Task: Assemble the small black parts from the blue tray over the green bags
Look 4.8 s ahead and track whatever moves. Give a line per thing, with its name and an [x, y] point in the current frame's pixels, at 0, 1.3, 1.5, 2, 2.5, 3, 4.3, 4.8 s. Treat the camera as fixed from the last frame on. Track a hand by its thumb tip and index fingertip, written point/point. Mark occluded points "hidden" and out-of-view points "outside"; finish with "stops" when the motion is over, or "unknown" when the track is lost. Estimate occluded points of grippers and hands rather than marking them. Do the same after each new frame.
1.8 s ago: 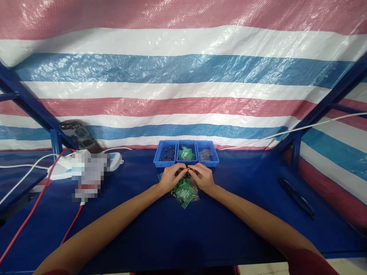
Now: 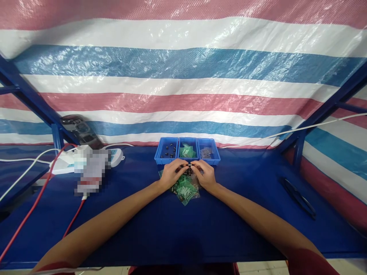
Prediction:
small black plastic part: [189, 164] [189, 165] [189, 165] [189, 163] [189, 164] [188, 165] [183, 157] [170, 145]
left hand: [187, 168]/[188, 164] [187, 168]/[188, 165] [186, 168]/[188, 164] [183, 166]/[188, 163] [184, 167]/[187, 162] [185, 167]/[188, 163] [183, 160]/[185, 157] [169, 145]/[168, 143]

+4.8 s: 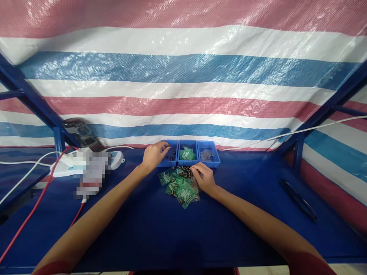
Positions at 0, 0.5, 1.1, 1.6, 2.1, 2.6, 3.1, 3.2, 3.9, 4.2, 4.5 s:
left hand: [169, 147]/[168, 146] [172, 156]/[171, 155] [169, 182]/[167, 179] [171, 180]/[168, 181] [170, 180]/[169, 179] [173, 174]/[172, 175] [186, 166]/[187, 164] [187, 168]/[187, 167] [188, 172]/[189, 167] stops

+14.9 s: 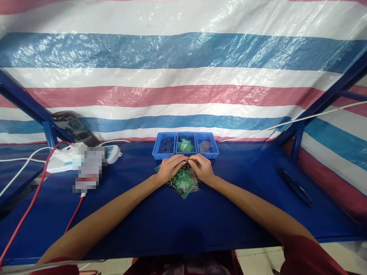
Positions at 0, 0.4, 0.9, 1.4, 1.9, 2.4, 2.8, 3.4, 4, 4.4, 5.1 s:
small black plastic part: [188, 158] [188, 158] [188, 160] [186, 158] [186, 161] [168, 143] [171, 143] hidden hidden hidden hidden
small green plastic bag: [158, 169] [158, 169] [158, 169] [158, 169] [158, 169] [158, 169] [158, 169] [169, 169] [181, 148] [184, 149] [185, 152]
left hand: [184, 163]/[188, 158] [184, 163]/[188, 158] [185, 164]/[188, 159] [183, 162]/[185, 158] [184, 164]/[184, 161] [167, 142]/[165, 154] [170, 143]/[162, 150] [167, 171]/[166, 168] [181, 153]/[182, 156] [182, 152]/[182, 154] [182, 160]/[182, 163]
right hand: [190, 161]/[188, 161] [190, 161]/[187, 162] [191, 162]/[188, 164] [190, 161]/[188, 164] [190, 161]/[188, 164] [190, 162]/[187, 165] [190, 162]/[187, 165] [190, 162]/[188, 165] [190, 162]/[188, 159] [190, 161]/[191, 162] [192, 159]/[196, 166]

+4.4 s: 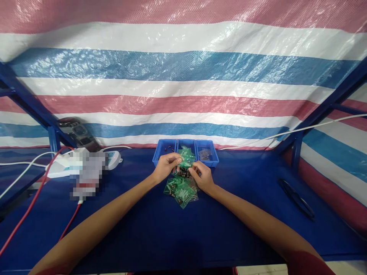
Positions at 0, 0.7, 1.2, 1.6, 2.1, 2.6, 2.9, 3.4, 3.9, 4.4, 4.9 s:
small green plastic bag: [186, 159] [187, 161] [187, 162] [186, 162] [186, 163] [187, 161] [188, 165] [186, 168] [187, 168] [187, 168] [187, 164]
left hand: [183, 160]/[182, 162] [183, 168]/[182, 171] [183, 168]/[179, 175] [183, 169]/[179, 177] [183, 170]/[179, 177] [185, 171]/[183, 172] [185, 171]/[184, 171] [182, 171]/[184, 173] [184, 172]/[185, 176] [185, 173]/[185, 172] [183, 171]/[183, 170]
right hand: [191, 169]/[191, 170] [193, 167]/[196, 174] [192, 167]/[196, 174] [192, 167]/[196, 175] [192, 168]/[196, 177] [194, 167]/[196, 176] [193, 168]/[196, 176] [192, 169]/[192, 176] [191, 171]/[191, 179] [189, 172]/[190, 177] [190, 170]/[192, 175]

